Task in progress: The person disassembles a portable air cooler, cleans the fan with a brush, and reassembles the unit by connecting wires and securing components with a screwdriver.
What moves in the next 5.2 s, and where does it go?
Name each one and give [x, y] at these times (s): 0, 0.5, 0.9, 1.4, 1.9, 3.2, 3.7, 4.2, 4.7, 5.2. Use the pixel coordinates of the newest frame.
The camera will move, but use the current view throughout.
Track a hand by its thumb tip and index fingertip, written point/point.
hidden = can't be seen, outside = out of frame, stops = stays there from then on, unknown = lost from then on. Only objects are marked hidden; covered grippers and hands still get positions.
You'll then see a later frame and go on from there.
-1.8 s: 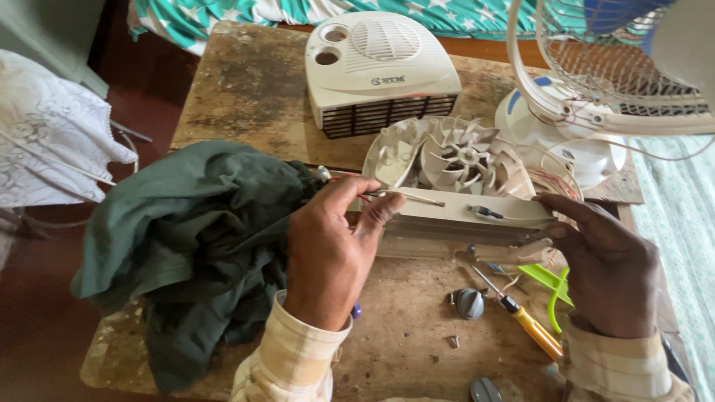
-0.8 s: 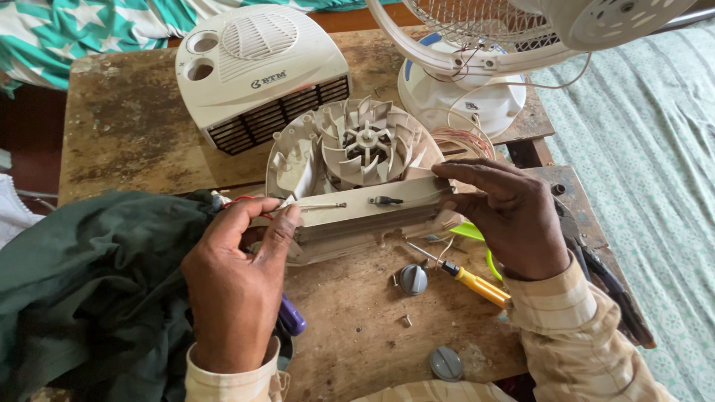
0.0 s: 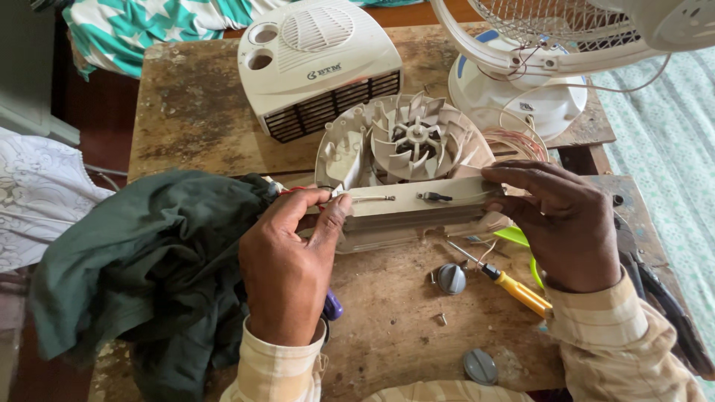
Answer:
opened white cooler base with fan impeller: [407, 176] [404, 175] [406, 173] [404, 173] [381, 178] [391, 173] [396, 179] [407, 176] [413, 186] [410, 216]
black rotary switch with wires: hidden hidden hidden hidden hidden [273, 180] [269, 196] [273, 195] [290, 220] [328, 283]
left hand: [348, 200]/[326, 197] [310, 209]/[317, 187] [311, 215]/[303, 188] [303, 221]/[303, 187] [284, 210]/[290, 180] [269, 214]/[299, 157] [247, 209]/[250, 170] [266, 213]/[260, 176] [317, 245]/[284, 204] [333, 304]/[326, 258]
right hand: [494, 207]/[487, 172] [499, 207]/[486, 177] [501, 208]/[489, 177] [484, 208]/[485, 162] [393, 220]/[373, 193] [394, 223]/[363, 200] [390, 226]/[368, 199] [400, 222]/[373, 198] [414, 234]/[385, 209] [441, 279]/[416, 249]

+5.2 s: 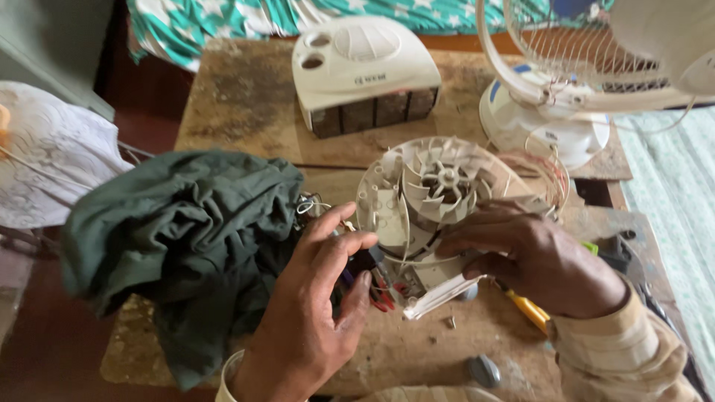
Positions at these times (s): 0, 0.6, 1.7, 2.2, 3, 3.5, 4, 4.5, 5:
opened white cooler base with fan impeller: [445, 212] [450, 216] [460, 203] stops
black rotary switch with wires: [366, 257] [372, 264] [377, 258] [392, 222] [393, 212] [394, 212] [393, 220] [395, 218] [400, 217]
left hand: [367, 279]/[369, 233] [377, 283]/[374, 243] [378, 275]/[362, 213] [337, 216]/[348, 182] [367, 234]/[350, 213] [354, 239]/[349, 227] [364, 245]/[361, 226] [360, 242]/[361, 229] [352, 261]/[356, 249]
right hand: [464, 277]/[444, 245] [466, 289]/[441, 242] [400, 332]/[401, 224] [398, 255]/[403, 195] [401, 232]/[405, 189] [400, 233]/[395, 195] [399, 240]/[399, 203] [404, 239]/[404, 200] [403, 239]/[407, 204]

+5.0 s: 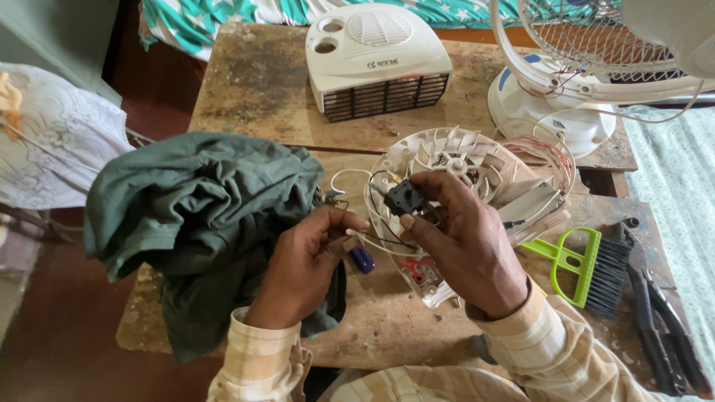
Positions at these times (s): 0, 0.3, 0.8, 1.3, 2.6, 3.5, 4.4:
black rotary switch with wires: [404, 199] [404, 195] [404, 199] [398, 204] [411, 204] [396, 210] [393, 213]
left hand: [356, 242]/[360, 230] [362, 232]/[360, 228] [383, 227]/[361, 195] [415, 230]/[379, 185] [419, 233]/[395, 181] [363, 225]/[366, 174] [358, 212]/[362, 174]
right hand: [407, 220]/[411, 187] [403, 216]/[407, 176] [403, 225]/[407, 182] [437, 209]/[412, 192] [447, 228]/[427, 187] [406, 226]/[380, 182] [409, 230]/[380, 199]

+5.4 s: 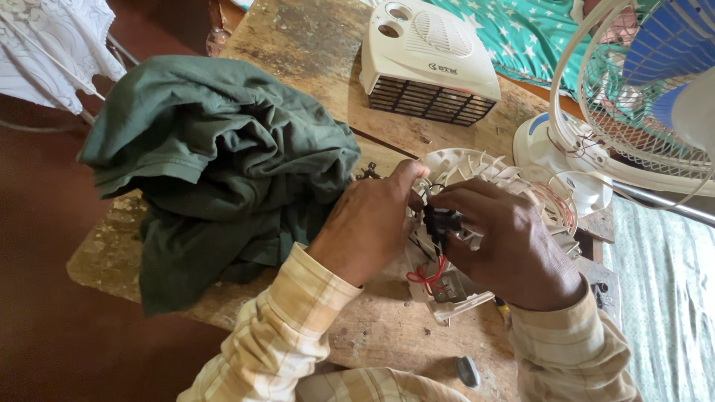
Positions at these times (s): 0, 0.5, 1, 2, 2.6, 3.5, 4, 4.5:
left hand: [402, 212]/[418, 168] [399, 204]/[425, 166] [427, 197]/[436, 177] [425, 214]/[439, 211] [438, 206]/[431, 216] [433, 206]/[433, 206] [433, 200]/[430, 198] [373, 209]/[375, 207]
right hand: [450, 239]/[433, 202] [445, 245]/[424, 205] [452, 241]/[442, 179] [441, 260]/[473, 161] [469, 223]/[482, 152] [458, 261]/[456, 243] [461, 256]/[459, 242] [459, 262]/[457, 246]

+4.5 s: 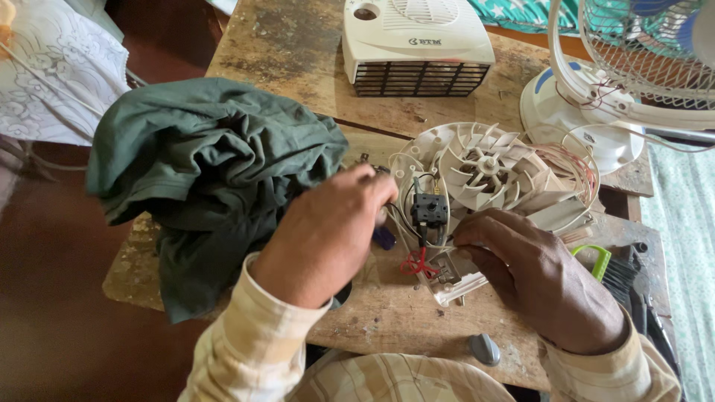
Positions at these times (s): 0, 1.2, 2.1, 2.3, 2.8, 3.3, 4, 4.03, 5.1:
left hand: [373, 212]/[375, 210] [415, 282]/[401, 249] [404, 269]/[405, 237] [393, 260]/[401, 240] [431, 279]/[408, 244] [431, 257]/[411, 234] [433, 256]/[405, 252] [434, 254]/[406, 249] [359, 218]/[380, 189]
right hand: [467, 256]/[462, 240] [449, 275]/[454, 239] [451, 278]/[449, 256] [448, 280]/[445, 254] [513, 265]/[516, 234] [466, 256]/[462, 239] [461, 237]/[464, 224] [461, 237]/[465, 224] [427, 271]/[434, 224]

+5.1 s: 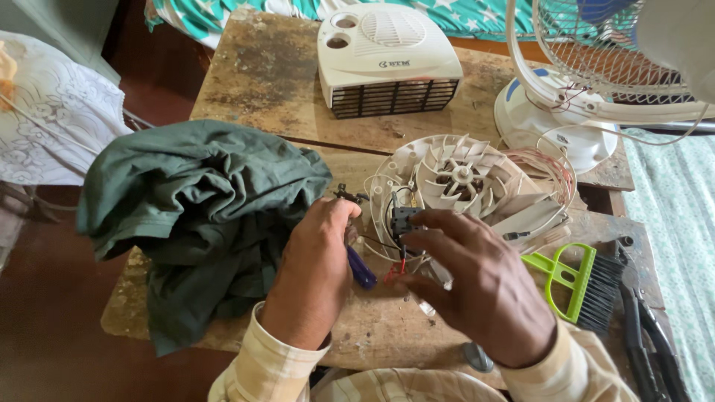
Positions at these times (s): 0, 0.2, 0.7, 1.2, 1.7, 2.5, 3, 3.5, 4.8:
opened white cooler base with fan impeller: [460, 208] [468, 207] [471, 211] [459, 202] [454, 196] [469, 168] [474, 175] stops
black rotary switch with wires: [406, 220] [411, 220] [422, 235] [431, 248] [456, 240] [506, 217] stops
white power cord: hidden hidden hidden hidden hidden [380, 215] [413, 244] [419, 253] [452, 201]
left hand: [336, 238]/[354, 208] [339, 228]/[352, 203] [361, 222]/[380, 201] [380, 229]/[399, 208] [410, 246]/[410, 217] [435, 222]/[444, 198] [416, 261]/[407, 232] [412, 265]/[402, 254] [446, 209]/[452, 187]
right hand: [406, 284]/[407, 238] [402, 282]/[403, 221] [431, 298]/[413, 267] [450, 302]/[440, 279] [490, 279]/[467, 253] [546, 243]/[527, 207] [483, 290]/[481, 267] [440, 301]/[435, 257] [450, 302]/[444, 249]

